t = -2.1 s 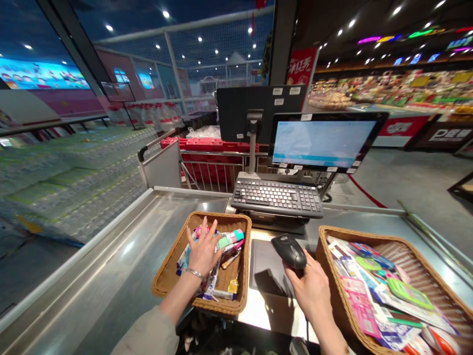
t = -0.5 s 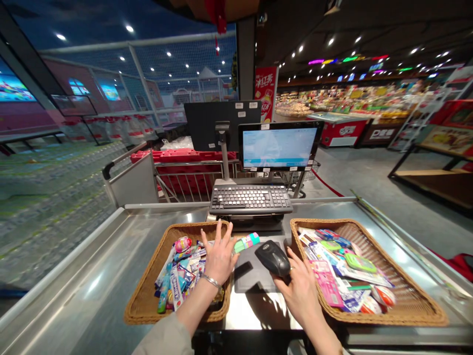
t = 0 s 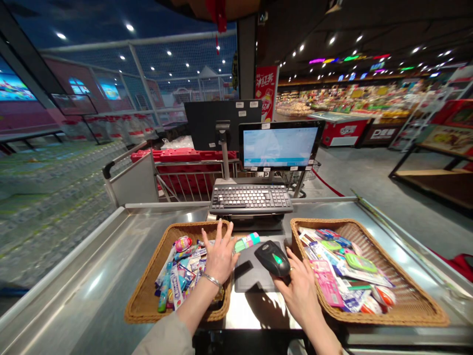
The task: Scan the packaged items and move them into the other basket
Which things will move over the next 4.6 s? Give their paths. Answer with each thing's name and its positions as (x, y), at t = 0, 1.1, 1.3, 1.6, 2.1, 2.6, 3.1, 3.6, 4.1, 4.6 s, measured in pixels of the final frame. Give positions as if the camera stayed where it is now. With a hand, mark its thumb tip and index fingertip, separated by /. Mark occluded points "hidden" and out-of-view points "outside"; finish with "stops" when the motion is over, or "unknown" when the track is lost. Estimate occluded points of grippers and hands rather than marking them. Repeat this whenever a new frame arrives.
black barcode scanner: (273, 258) (301, 257) (309, 259) (324, 262) (347, 263) (369, 265) (401, 276) (415, 278) (411, 276) (368, 256)
green and pink candy pack: (247, 242) (263, 243) (270, 243) (279, 245) (295, 246) (308, 246) (324, 245) (336, 243) stops
left hand: (239, 251)/(240, 240) (254, 251)/(257, 239) (262, 251)/(264, 240) (273, 251)/(275, 240) (291, 250)/(292, 239) (306, 249)/(310, 237) (324, 248)/(326, 237) (338, 244)/(337, 236) (342, 237)/(337, 222) (321, 235)/(312, 217)
right hand: (278, 275)/(275, 266) (302, 271)/(305, 256) (311, 273)/(316, 259) (324, 275)/(329, 262) (345, 277)/(347, 270) (365, 276)/(372, 270) (397, 281)/(400, 281) (409, 283)/(414, 284) (404, 280)/(409, 281) (364, 264)/(368, 261)

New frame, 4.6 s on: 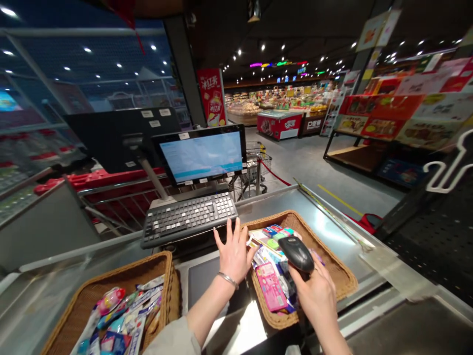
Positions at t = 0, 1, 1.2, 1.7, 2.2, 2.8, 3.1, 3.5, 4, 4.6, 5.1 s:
black barcode scanner: (296, 253) (209, 272) (200, 275) (196, 276) (200, 274) (202, 274) (198, 277) (195, 281) (194, 284) (199, 285) (205, 286)
pink candy stick: hidden hidden (154, 300) (154, 300) (154, 300) (158, 296) (132, 302) (116, 318) (104, 352) (135, 336) (142, 328)
left hand: (256, 245)/(248, 227) (166, 297)/(153, 276) (152, 304)/(138, 286) (138, 318)/(125, 300) (164, 304)/(161, 291) (164, 300)/(164, 291) (147, 303)/(143, 307) (136, 313)/(133, 310) outside/(114, 329) outside/(143, 330) (144, 347)/(148, 325)
right hand: (292, 265)/(299, 257) (206, 289)/(216, 275) (197, 292)/(207, 280) (191, 292)/(203, 281) (195, 289)/(206, 279) (198, 287)/(209, 276) (193, 292)/(204, 283) (191, 298)/(201, 287) (189, 301)/(200, 288) (196, 303)/(206, 290) (203, 305)/(212, 290)

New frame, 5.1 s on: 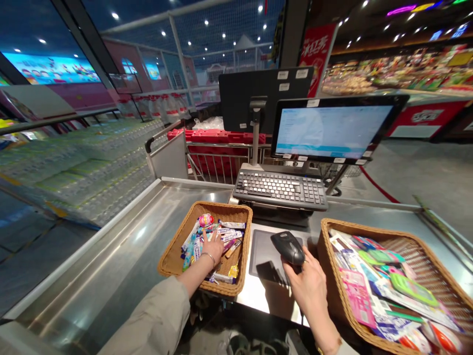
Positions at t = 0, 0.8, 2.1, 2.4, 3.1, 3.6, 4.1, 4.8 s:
black barcode scanner: (287, 248) (282, 244) (294, 252) (293, 251) (296, 255) (308, 254) (341, 263) (397, 284)
pink candy stick: (228, 246) (225, 230) (270, 226) (270, 226) (274, 225) (280, 226) (301, 231) (336, 242)
left hand: (222, 257)/(225, 246) (216, 239)/(216, 234) (257, 233)/(258, 228) (258, 232)/(258, 228) (262, 231)/(262, 227) (266, 231)/(267, 227) (285, 234)/(286, 230) (319, 242)/(321, 239)
right hand: (287, 261)/(290, 254) (281, 256)/(285, 251) (298, 269)/(295, 256) (298, 268)/(295, 256) (302, 272)/(297, 257) (311, 272)/(309, 260) (340, 278)/(345, 265) (395, 300)/(396, 291)

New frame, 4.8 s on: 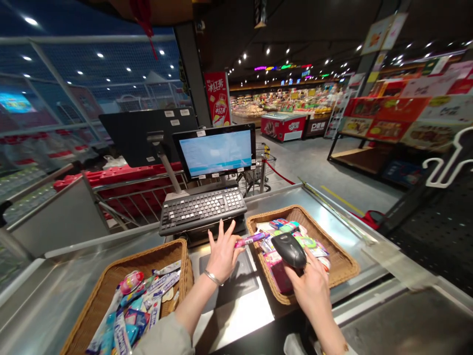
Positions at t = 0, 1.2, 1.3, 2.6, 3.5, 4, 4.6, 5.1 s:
black barcode scanner: (289, 250) hidden hidden (235, 249) (203, 266) (205, 265) (212, 261) (212, 261)
pink candy stick: (252, 239) (287, 232) (287, 233) (288, 239) stops
left hand: (240, 246)/(241, 243) (284, 231)/(279, 218) (283, 231)/(276, 217) unknown

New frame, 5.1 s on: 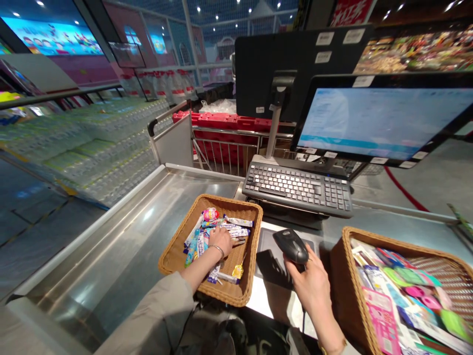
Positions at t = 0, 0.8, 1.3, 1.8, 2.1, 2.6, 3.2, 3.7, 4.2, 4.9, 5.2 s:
black barcode scanner: (291, 247) (293, 248) (295, 249) (295, 251) (298, 255) (311, 266) (322, 275) (324, 277) (330, 277) (384, 297) (420, 318)
brown snack bar: (236, 243) (226, 241) (230, 236) (237, 229) (249, 229) (271, 232) (282, 234) (283, 234) (287, 234) (319, 244) (337, 255)
left hand: (234, 240)/(228, 238) (223, 247)/(221, 239) (225, 240)/(226, 236) (231, 234)/(233, 226) (244, 235)/(244, 227) (267, 238)/(267, 231) (278, 242)/(278, 235) (280, 242)/(280, 236) (283, 242)/(285, 235) (319, 253)/(319, 244) (343, 264)/(344, 255)
right hand: (288, 258)/(292, 254) (291, 261)/(294, 255) (294, 262)/(296, 255) (295, 266)/(297, 257) (299, 271)/(301, 261) (313, 285)/(312, 271) (326, 296)/(325, 284) (329, 299)/(327, 283) (332, 299)/(333, 283) (380, 316)/(392, 302) (416, 336)/(424, 324)

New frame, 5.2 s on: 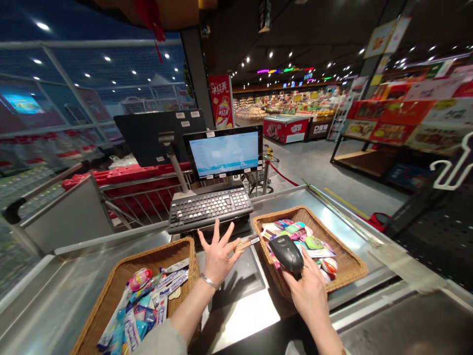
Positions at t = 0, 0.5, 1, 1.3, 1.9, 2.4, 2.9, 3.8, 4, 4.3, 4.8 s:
black barcode scanner: (286, 253) (317, 254) (342, 256) (357, 258) (348, 254) (280, 244) (232, 254) (206, 268) (206, 269) (207, 268) (211, 266)
brown snack bar: (248, 244) (270, 245) (290, 256) (305, 264) (314, 280) (314, 280) (314, 280) (314, 280) (314, 280) (314, 280) hidden
left hand: (243, 248)/(242, 241) (265, 249)/(266, 242) (288, 259)/(287, 252) (304, 266)/(302, 259) (300, 257)/(297, 241) (247, 263)/(240, 243) (190, 289)/(180, 268) (159, 327)/(163, 299) (160, 332)/(165, 305) (161, 322)/(159, 311) (172, 324)/(169, 307)
right hand: (286, 266)/(290, 255) (315, 266)/(321, 257) unknown

